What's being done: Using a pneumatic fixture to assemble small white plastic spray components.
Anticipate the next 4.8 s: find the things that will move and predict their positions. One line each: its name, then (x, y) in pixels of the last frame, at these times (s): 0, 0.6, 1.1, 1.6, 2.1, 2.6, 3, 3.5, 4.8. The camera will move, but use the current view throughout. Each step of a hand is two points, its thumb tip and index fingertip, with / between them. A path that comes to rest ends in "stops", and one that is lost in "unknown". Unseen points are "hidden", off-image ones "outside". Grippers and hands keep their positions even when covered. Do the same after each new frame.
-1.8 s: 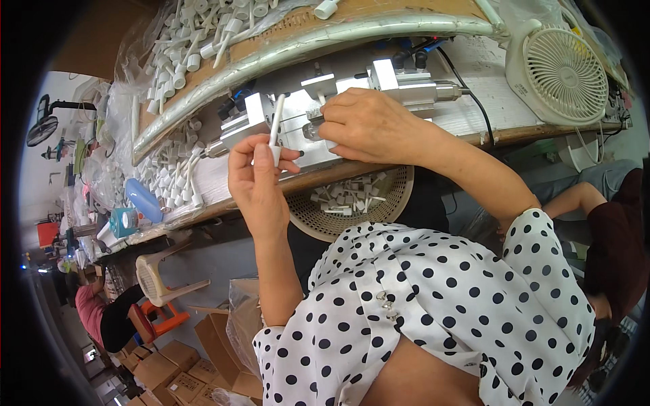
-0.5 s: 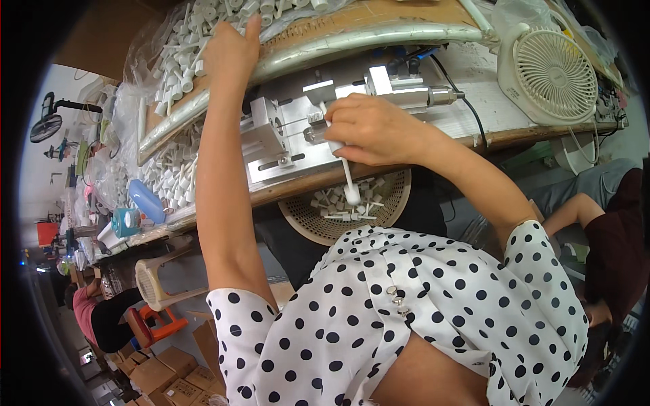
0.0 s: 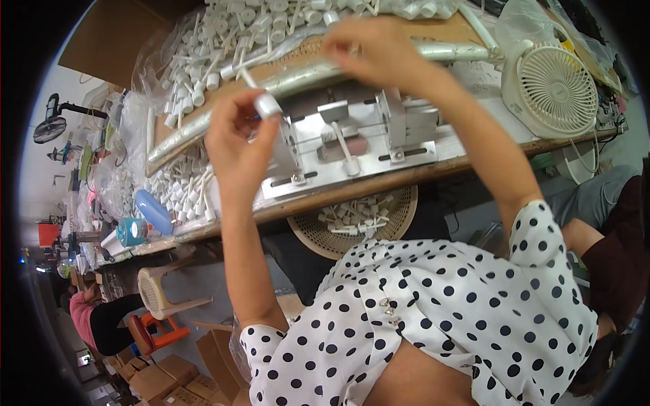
white plastic spray nozzle: (261, 97) (339, 130) hidden hidden hidden hidden hidden hidden hidden
white plastic spray nozzle: (331, 17) (355, 56) (338, 128) (358, 184) hidden hidden hidden hidden hidden
white plastic spray nozzle: hidden hidden (243, 60) (334, 154) (340, 126) hidden hidden hidden hidden
white plastic spray nozzle: hidden hidden hidden hidden (373, 76) (336, 126) (341, 158) hidden hidden
white plastic spray nozzle: hidden hidden hidden hidden hidden hidden (216, 64) (337, 133) (341, 154)
white plastic spray nozzle: hidden hidden hidden hidden hidden hidden hidden (328, 34) (348, 116)
left hand: (274, 114)/(264, 96) (345, 168)/(348, 144) (229, 75)/(231, 60) (344, 172)/(338, 156) (360, 158)/(350, 139) (245, 49)/(237, 39) (227, 73)/(216, 62) (337, 165)/(347, 155) (261, 45)/(252, 36)
right hand: (329, 66)/(327, 52) (364, 64)/(350, 50) (346, 168)/(349, 158) (359, 4)/outside (381, 89)/(379, 75) (349, 159)/(351, 156) (330, 43)/(326, 37) (334, 36)/(336, 25) (331, 126)/(327, 108)

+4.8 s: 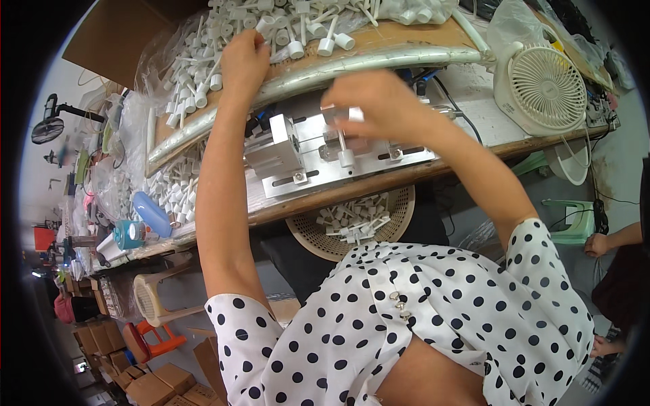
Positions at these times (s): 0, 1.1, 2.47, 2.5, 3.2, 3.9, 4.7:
white plastic spray nozzle: (351, 115) (339, 151) hidden hidden hidden hidden hidden
white plastic spray nozzle: hidden hidden hidden hidden (343, 149) (336, 194) hidden
white plastic spray nozzle: hidden hidden hidden hidden (301, 55) (337, 129) hidden
left hand: (266, 48)/(257, 38) (274, 38)/(254, 46) (281, 52)/(254, 65) (278, 54)/(252, 67) (347, 162)/(345, 145) (330, 199)/(327, 186) (226, 75)/(194, 66)
right hand: (335, 124)/(332, 108) (345, 94)/(330, 81) (350, 163)/(354, 153) (351, 164)/(353, 153) (310, 57)/(309, 51) (354, 163)/(354, 153) (344, 80)/(333, 63)

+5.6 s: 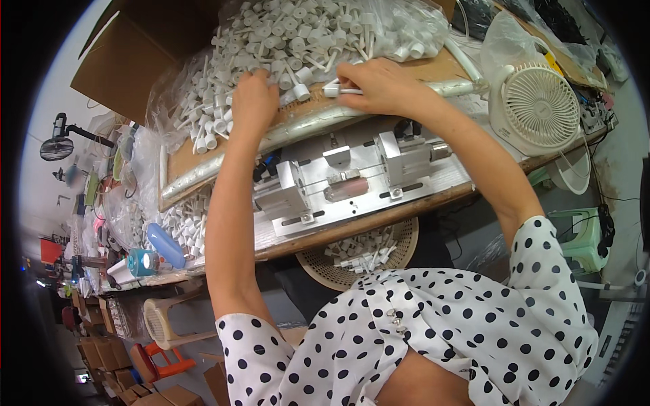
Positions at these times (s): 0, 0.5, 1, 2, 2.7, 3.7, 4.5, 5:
white plastic spray nozzle: (339, 90) (370, 111) (409, 141) hidden (360, 175) hidden hidden hidden
white plastic spray nozzle: hidden (296, 154) (342, 167) hidden hidden hidden hidden hidden
white plastic spray nozzle: hidden hidden (379, 127) (341, 169) hidden hidden hidden hidden
white plastic spray nozzle: hidden hidden hidden hidden (273, 95) (347, 187) (370, 238) hidden
white plastic spray nozzle: hidden hidden hidden hidden hidden (295, 88) (341, 168) (355, 203)
left hand: (271, 86)/(266, 77) (298, 166)/(291, 153) (356, 200)/(356, 182) (275, 156)/(274, 147) (268, 96)/(267, 87) (354, 204)/(349, 187) (229, 113)/(228, 102) (246, 133)/(242, 126)
right hand: (343, 96)/(353, 87) (340, 92)/(342, 87) (384, 140)/(380, 127) (356, 188)/(350, 183) (371, 186)/(363, 170) (303, 87)/(303, 84) (356, 199)/(358, 193) (318, 82)/(315, 72)

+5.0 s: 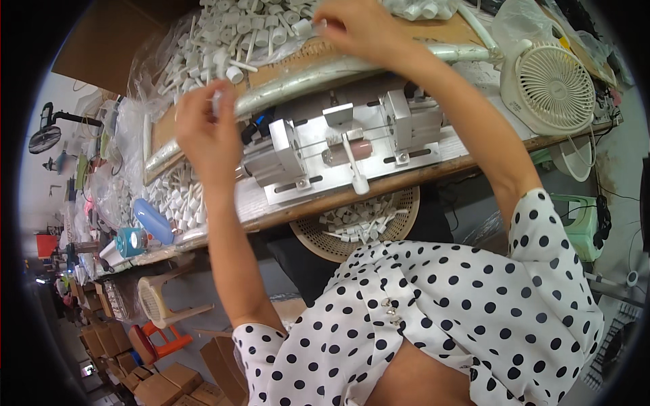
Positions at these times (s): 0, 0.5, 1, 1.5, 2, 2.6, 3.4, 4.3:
white plastic spray nozzle: (216, 104) (340, 130) (357, 169) hidden hidden hidden hidden hidden
white plastic spray nozzle: hidden (295, 40) (359, 141) (338, 129) (356, 208) hidden hidden hidden
white plastic spray nozzle: hidden hidden hidden hidden (237, 124) (317, 136) (361, 177) hidden
white plastic spray nozzle: hidden hidden hidden hidden (248, 82) (248, 82) (255, 83) (344, 129)
white plastic spray nozzle: hidden hidden hidden hidden hidden (327, 45) (360, 150) hidden
left hand: (235, 93)/(230, 87) (364, 165)/(356, 149) (266, 81)/(256, 75) (231, 78)/(220, 74) (229, 124)/(234, 111) (314, 150)/(313, 127) (251, 93)/(256, 79) (360, 158)/(355, 145)
right hand: (317, 38)/(314, 29) (306, 40)/(312, 36) (373, 158)/(359, 144) (349, 159)/(343, 151) (312, 30)/(313, 20) (340, 52)/(350, 48) (366, 165)/(365, 151) (312, 42)/(310, 35)

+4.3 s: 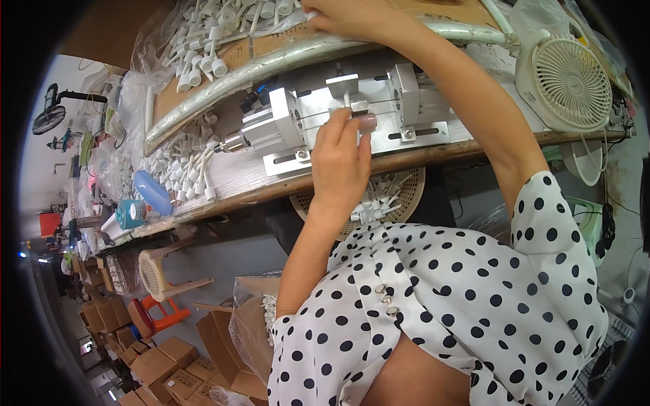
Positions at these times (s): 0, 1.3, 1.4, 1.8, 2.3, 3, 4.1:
white plastic spray nozzle: (310, 15) (370, 173) hidden hidden hidden hidden hidden
white plastic spray nozzle: hidden (344, 130) (346, 104) (355, 130) hidden hidden hidden
white plastic spray nozzle: hidden (345, 0) (340, 9) (370, 122) (349, 107) hidden hidden
white plastic spray nozzle: hidden hidden hidden hidden (228, 50) (265, 112) hidden
white plastic spray nozzle: hidden hidden hidden hidden hidden (370, 3) (342, 102)
left hand: (363, 134)/(358, 121) (351, 125)/(344, 113) (362, 131)/(357, 119) (327, 104)/(322, 93) (218, 60)/(205, 51) (284, 123)/(269, 107) (233, 57)/(213, 60)
right hand: (318, 15)/(316, 8) (346, 4)/outside (346, 9)/(346, 5) (379, 135)/(374, 115) (356, 142)/(357, 131) outside (356, 143)/(361, 129)

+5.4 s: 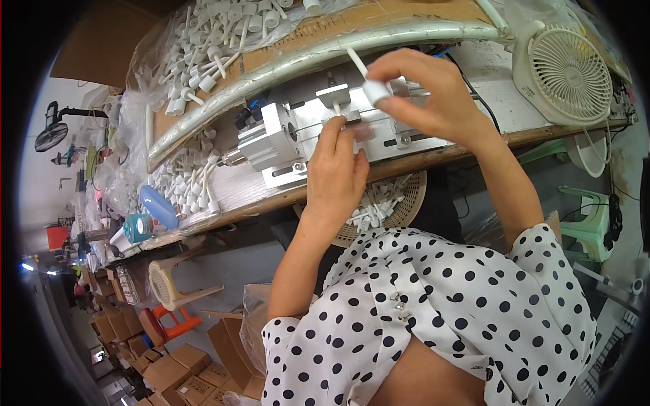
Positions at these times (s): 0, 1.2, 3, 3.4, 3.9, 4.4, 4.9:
white plastic spray nozzle: hidden hidden (204, 107) (254, 146) (338, 142) (338, 109) (355, 176)
white plastic spray nozzle: hidden hidden (361, 73) (337, 112) (362, 187) hidden hidden
white plastic spray nozzle: hidden hidden (308, 33) (308, 33) (297, 30) (305, 32) (355, 125)
left hand: (358, 150)/(355, 129) (344, 227)/(337, 215) (200, 102)/(206, 99) (241, 151)/(248, 134) (350, 156)/(344, 136) (363, 145)/(357, 130) (351, 175)/(334, 154)
right hand: (380, 97)/(373, 76) outside (374, 90)/(368, 77) (354, 148)/(356, 138) (316, 17)/(308, 12) (324, 30)/(314, 23) (365, 144)/(363, 115)

